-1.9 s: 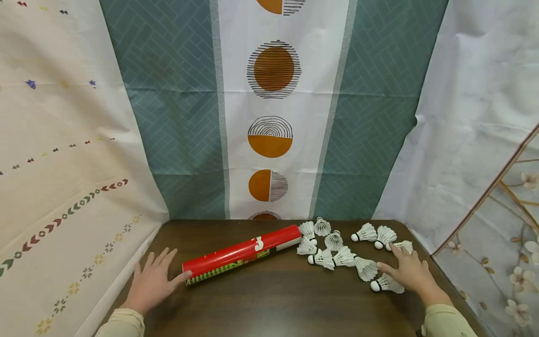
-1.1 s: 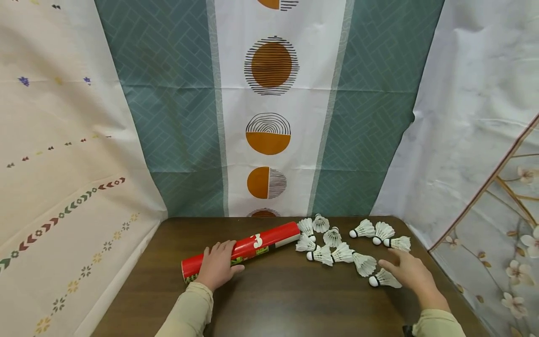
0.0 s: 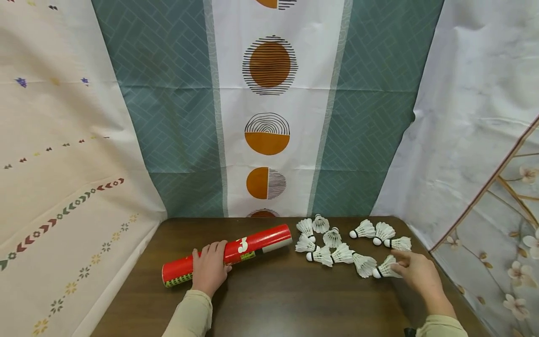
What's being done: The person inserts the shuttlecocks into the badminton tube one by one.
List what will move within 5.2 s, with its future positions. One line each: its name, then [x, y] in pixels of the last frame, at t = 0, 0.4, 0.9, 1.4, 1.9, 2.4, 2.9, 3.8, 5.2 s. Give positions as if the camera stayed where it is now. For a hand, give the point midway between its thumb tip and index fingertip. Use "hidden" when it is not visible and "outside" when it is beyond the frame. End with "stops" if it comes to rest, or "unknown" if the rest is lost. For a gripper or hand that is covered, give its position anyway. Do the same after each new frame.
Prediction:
red badminton tube: [227, 256] [232, 258] [239, 259] [241, 261] [241, 262] [242, 263] [244, 264] [238, 263] [230, 263]
white feather shuttlecock: [388, 268] [357, 244] [324, 242] [314, 247] [313, 246] hidden hidden hidden hidden
white feather shuttlecock: [364, 265] [364, 265] [364, 265] [364, 265] [364, 265] [364, 265] [364, 265] [362, 255] [311, 244]
left hand: [227, 256] [228, 260] [234, 261] [236, 264] [236, 266] [237, 268] [242, 267] [237, 267] [231, 266]
right hand: [389, 257] [365, 242] [333, 238] [314, 245] [304, 247] [302, 248] [303, 249] [372, 244] [324, 239]

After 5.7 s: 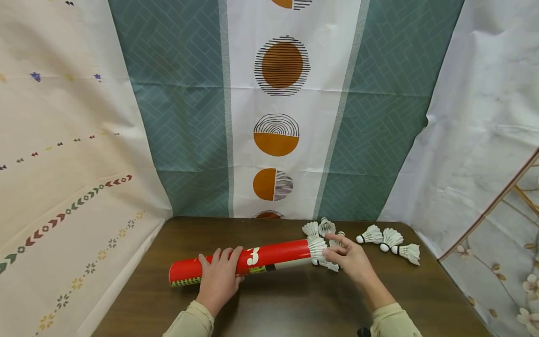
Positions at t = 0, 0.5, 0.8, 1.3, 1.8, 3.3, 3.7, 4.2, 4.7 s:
white feather shuttlecock: [326, 264] hidden hidden hidden hidden [325, 260] [323, 249] [316, 248] hidden
right hand: [322, 244] [308, 252] [303, 253] [305, 250] [307, 251] [329, 256] [336, 244] [318, 248] [309, 252]

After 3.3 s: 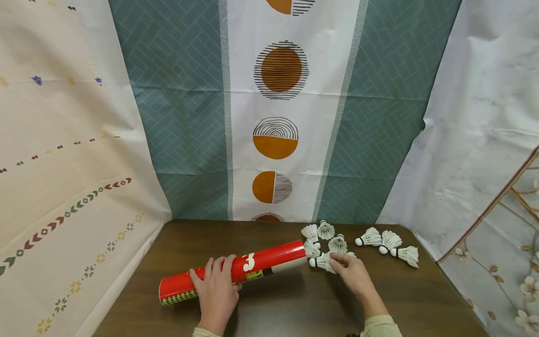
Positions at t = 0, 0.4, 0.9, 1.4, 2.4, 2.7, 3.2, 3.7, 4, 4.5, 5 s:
white feather shuttlecock: [324, 262] [323, 252] [316, 250] hidden hidden hidden hidden hidden hidden hidden hidden
white feather shuttlecock: [349, 256] [349, 256] [349, 256] [349, 256] [349, 256] [349, 256] [351, 268] [350, 269] [345, 265] [329, 263] [326, 261]
right hand: [328, 258] [335, 246] [318, 250] [309, 254] [334, 244] [352, 254] [352, 259] [353, 259] [349, 255] [328, 253] [310, 260]

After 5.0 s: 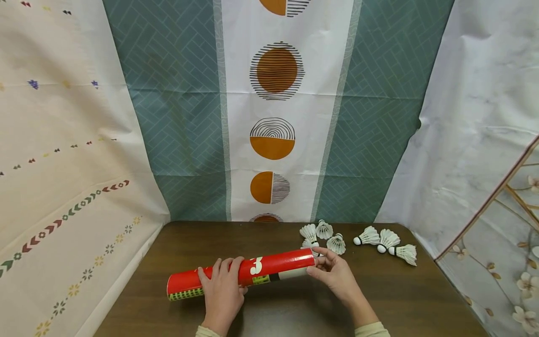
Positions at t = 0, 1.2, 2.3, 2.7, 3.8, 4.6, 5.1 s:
white feather shuttlecock: [405, 253] [405, 253] [405, 253] [405, 253] [397, 252] [383, 250] [354, 251]
right hand: [307, 260] [305, 259] [306, 259] [357, 242] [411, 246] [396, 244] [367, 244]

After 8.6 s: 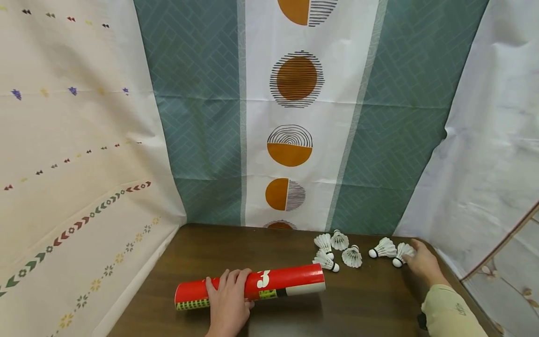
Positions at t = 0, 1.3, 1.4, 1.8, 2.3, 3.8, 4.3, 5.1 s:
white feather shuttlecock: [403, 255] [334, 281] [335, 282] hidden hidden hidden hidden hidden
white feather shuttlecock: [383, 249] [383, 249] [383, 249] [383, 249] [383, 249] [383, 254] [375, 259] [335, 280]
right hand: [408, 248] [329, 275] [329, 275] [326, 275] [319, 276] [395, 248] [387, 251] [338, 272]

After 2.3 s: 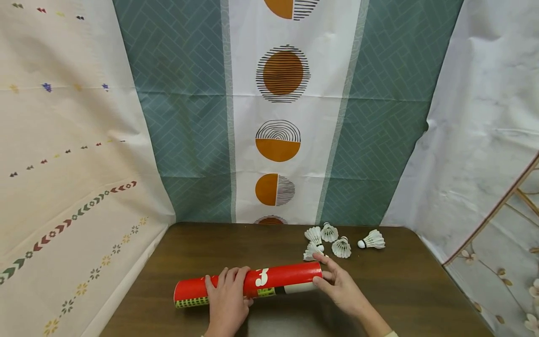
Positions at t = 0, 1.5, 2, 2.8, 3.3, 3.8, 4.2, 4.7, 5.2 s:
white feather shuttlecock: [372, 241] [371, 244] [363, 250] [325, 272] hidden hidden hidden hidden hidden
white feather shuttlecock: [341, 247] [341, 247] [341, 247] [341, 247] [341, 247] [341, 247] [341, 247] [347, 246] [354, 241]
right hand: [310, 269] [382, 238] [375, 242] [328, 264] [318, 268] [314, 267] [342, 246] [353, 238] [363, 239]

